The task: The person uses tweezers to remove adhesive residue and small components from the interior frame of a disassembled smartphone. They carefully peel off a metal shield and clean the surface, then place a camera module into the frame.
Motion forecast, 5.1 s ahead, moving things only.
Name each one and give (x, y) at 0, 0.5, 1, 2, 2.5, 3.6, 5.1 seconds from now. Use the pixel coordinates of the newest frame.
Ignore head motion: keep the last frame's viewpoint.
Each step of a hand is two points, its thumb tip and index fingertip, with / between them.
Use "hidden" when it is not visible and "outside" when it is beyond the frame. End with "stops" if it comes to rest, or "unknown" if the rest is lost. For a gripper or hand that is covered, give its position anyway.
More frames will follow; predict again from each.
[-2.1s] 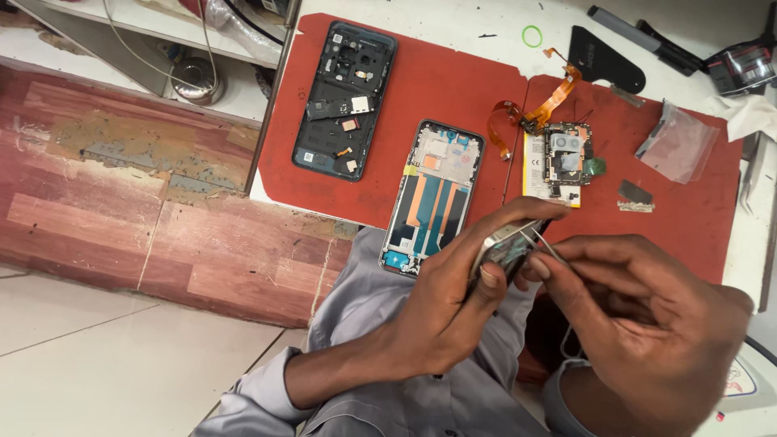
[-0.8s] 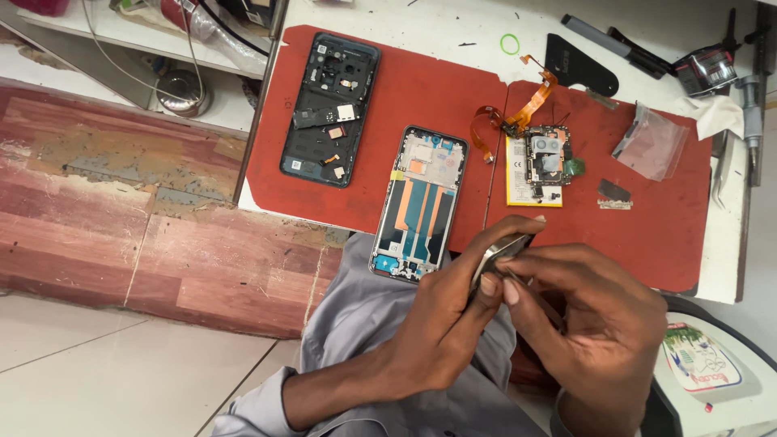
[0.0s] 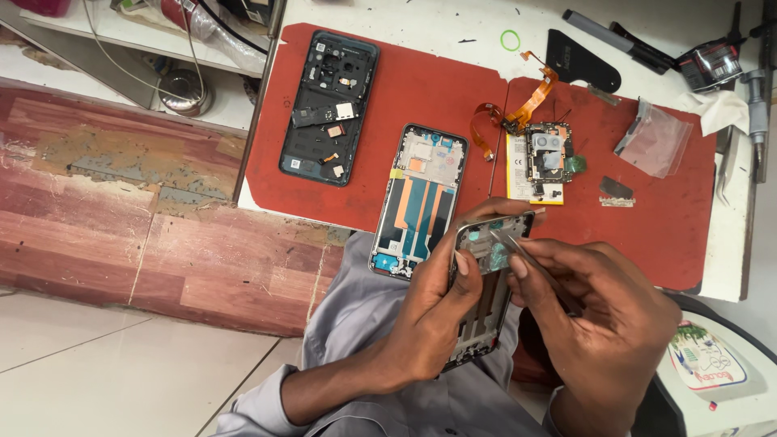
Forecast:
metal tweezers: (541, 272) (538, 273) (534, 269) (537, 276) (532, 274) (530, 293) (529, 275)
left hand: (467, 247)/(518, 209) (462, 252)/(510, 212) (459, 248)/(505, 210) (490, 270)/(520, 213) (463, 262)/(504, 210) (483, 269)/(516, 216) (474, 256)/(504, 210)
right hand: (522, 261)/(535, 241) (515, 260)/(530, 238) (512, 262)/(529, 239) (515, 261)/(528, 245) (508, 257)/(525, 230) (504, 241)/(528, 238) (498, 227)/(515, 212)

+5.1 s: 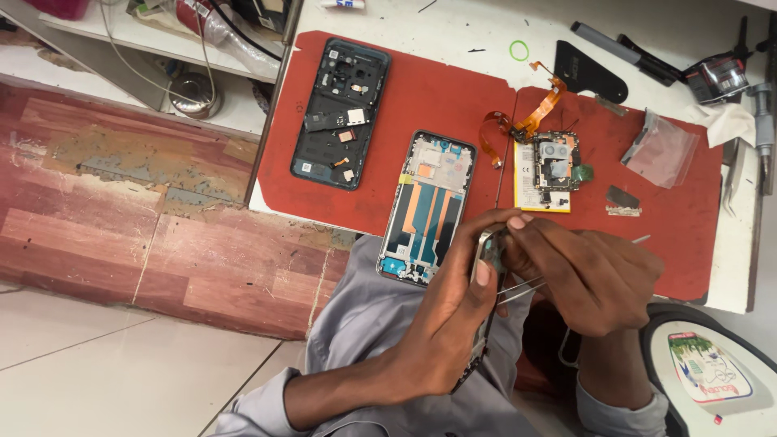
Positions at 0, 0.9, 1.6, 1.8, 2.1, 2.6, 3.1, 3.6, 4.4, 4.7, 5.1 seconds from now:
metal tweezers: (540, 282) (540, 307) (635, 224) (614, 226) (560, 233) (602, 264) (574, 322) (747, 247) (674, 279) (556, 245) (520, 224)
phone frame with teal thermal paste: (484, 297) (487, 311) (464, 299) (450, 294) (444, 290) (450, 288) (483, 277) (662, 192) (646, 180) stops
phone frame with blue film strips: (427, 209) (427, 209) (427, 209) (427, 209) (427, 209) (427, 209) (427, 209) (427, 209) (468, 208) (472, 261) (450, 245)
small teal phone component: hidden hidden (569, 212) (553, 192) (537, 192) (527, 194) stops
left hand: (489, 262)/(517, 218) (483, 290)/(501, 238) (418, 258)/(464, 205) (400, 249)/(451, 201) (387, 247)/(431, 196) (393, 237)/(446, 189) (439, 224)/(455, 161) (495, 228)/(424, 144) (490, 240)/(442, 171) (512, 288)/(464, 192) (489, 270)/(444, 165)
right hand: (511, 234)/(528, 219) (522, 274)/(524, 245) (583, 212)/(585, 213) (566, 202)/(578, 199) (541, 202)/(554, 197) (572, 235)/(584, 231) (529, 327)/(527, 311) (702, 230)/(700, 232) (664, 243)/(673, 218) (541, 229)/(557, 208) (509, 225)/(525, 200)

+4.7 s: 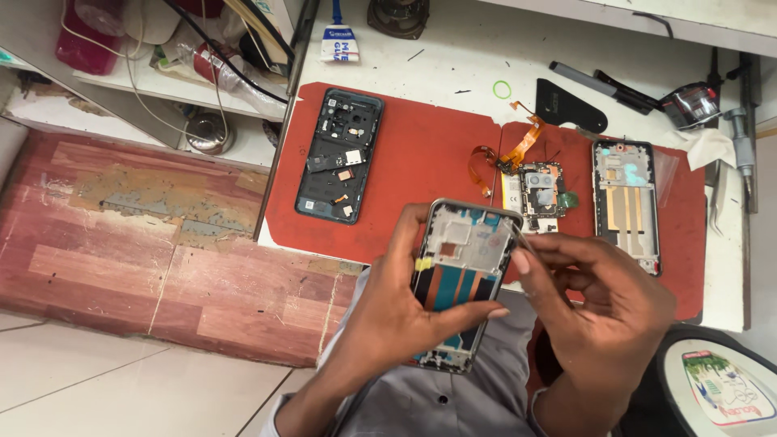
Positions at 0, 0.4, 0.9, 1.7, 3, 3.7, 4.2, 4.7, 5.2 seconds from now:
metal tweezers: (543, 267) (509, 248) (497, 247) (503, 254) (499, 254) (488, 257) (478, 256) (467, 254) (462, 259)
phone frame with blue film strips: (461, 285) (439, 269) (434, 270) (436, 274) (439, 283) (432, 296) (426, 296) stops
left hand: (502, 309)/(455, 219) (481, 292)/(436, 194) (470, 291)/(429, 195) (474, 299)/(438, 201) (456, 262)/(439, 210) (442, 238)/(444, 232) (440, 241)/(439, 235) (444, 244)/(438, 235) (443, 253)/(434, 243)
right hand: (528, 252)/(542, 232) (499, 248)/(512, 225) (486, 244)/(499, 219) (488, 251)/(500, 229) (490, 254)/(500, 235) (481, 255)/(498, 240) (474, 258)/(486, 239) (475, 263)/(479, 246) (479, 274)/(470, 254)

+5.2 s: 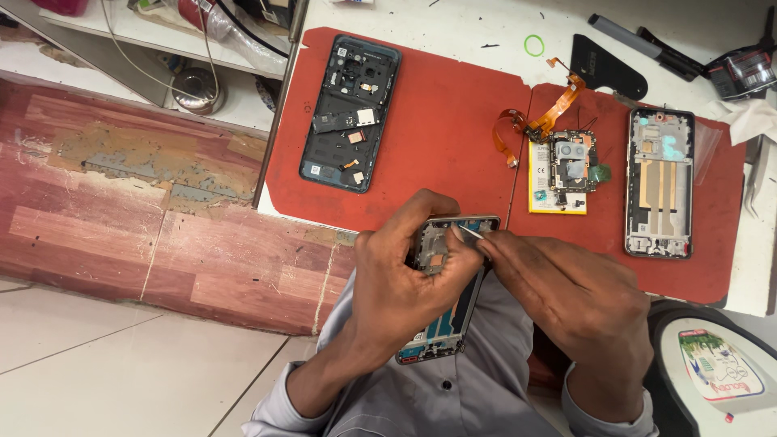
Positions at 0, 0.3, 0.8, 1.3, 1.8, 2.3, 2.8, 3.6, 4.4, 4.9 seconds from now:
metal tweezers: (483, 239) (484, 239) (486, 237) (493, 238) (487, 241) (488, 240) (515, 246) (529, 249) (509, 246) (501, 265)
phone frame with blue film strips: (449, 289) (449, 290) (452, 289) (451, 288) (446, 286) (445, 285) (456, 291) (463, 296) (471, 287) (476, 292)
left hand: (464, 233)/(453, 222) (461, 232)/(455, 223) (453, 226)/(453, 217) (455, 231)/(457, 217) (461, 233)/(455, 215) (456, 227)/(457, 213) (467, 245)/(467, 177) (477, 245)/(474, 169) (470, 236)/(477, 193) (471, 253)/(470, 164)
right hand: (501, 256)/(493, 235) (496, 254)/(493, 240) (495, 251)/(498, 239) (489, 240)/(503, 229) (487, 250)/(498, 237) (489, 249)/(501, 233) (487, 232)/(488, 208) (485, 223)/(493, 210) (482, 230)/(497, 205) (495, 232)/(490, 228)

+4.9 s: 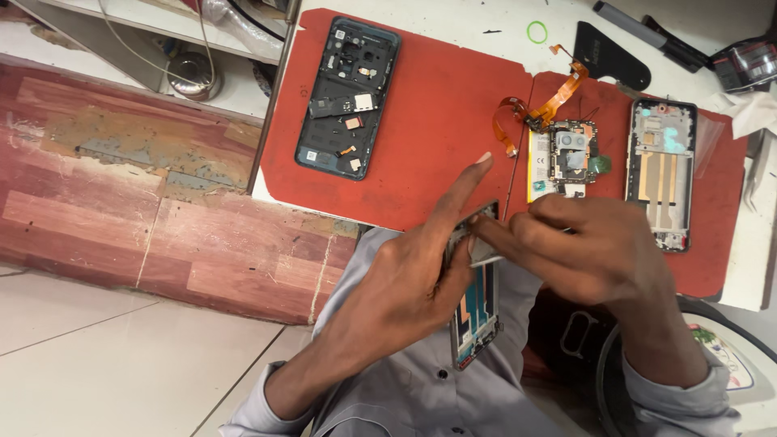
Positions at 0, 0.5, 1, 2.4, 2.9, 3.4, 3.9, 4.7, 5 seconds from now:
metal tweezers: (500, 259) (523, 266) (515, 274) (498, 280) (502, 277) (503, 276) (503, 274) (542, 235) (542, 236)
phone frame with blue film strips: (475, 285) (471, 277) (458, 279) (457, 280) (459, 282) (458, 281) (457, 281) (462, 287) (465, 289)
left hand: (470, 247)/(471, 155) (470, 230)/(482, 187) (466, 231)/(480, 194) (455, 230)/(469, 195) (462, 233)/(474, 189) (461, 230)/(472, 189) (458, 230)/(471, 190) (464, 223)/(470, 188) (465, 225)/(470, 193)
right hand: (494, 225)/(489, 221) (487, 216)/(501, 202) (492, 224)/(496, 209) (469, 218)/(487, 206) (471, 218)/(492, 204) (471, 214)/(490, 203) (471, 214)/(488, 203) (499, 211)/(496, 194) (501, 209)/(499, 194)

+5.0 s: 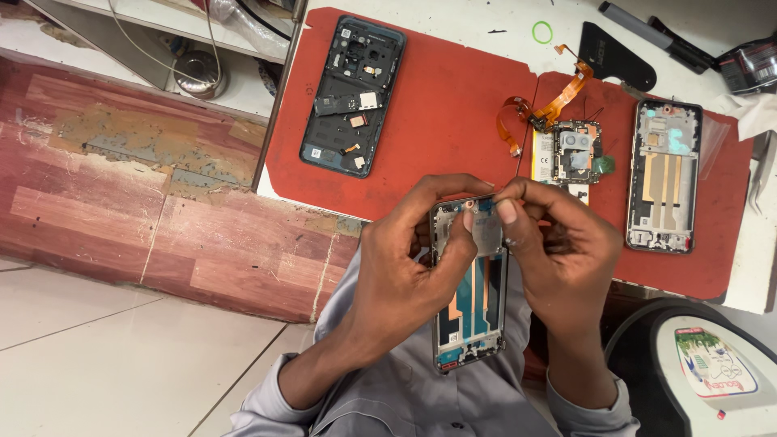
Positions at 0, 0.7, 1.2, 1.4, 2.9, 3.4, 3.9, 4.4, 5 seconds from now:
metal tweezers: (546, 233) (532, 264) (534, 267) (531, 269) (685, 251) (529, 246) (516, 233) (509, 230) (506, 228)
phone frame with blue film strips: (470, 283) (478, 283) (483, 294) (484, 297) (479, 297) (481, 288) stops
small blue film tab: (484, 205) (495, 206) (501, 213) (502, 214) (577, 229) (577, 229) (577, 229) hidden hidden
left hand: (470, 220)/(477, 189) (482, 228)/(480, 186) (488, 236)/(491, 196) (486, 234)/(492, 194) (482, 244)/(482, 197) (489, 245)/(484, 196) stops
right hand: (506, 206)/(505, 191) (506, 204)/(523, 192) (523, 222)/(514, 213) (525, 228)/(514, 217) (677, 254)/(657, 232) (531, 251)/(542, 224) (518, 242)/(530, 216) (514, 243)/(520, 217) (517, 245)/(512, 217)

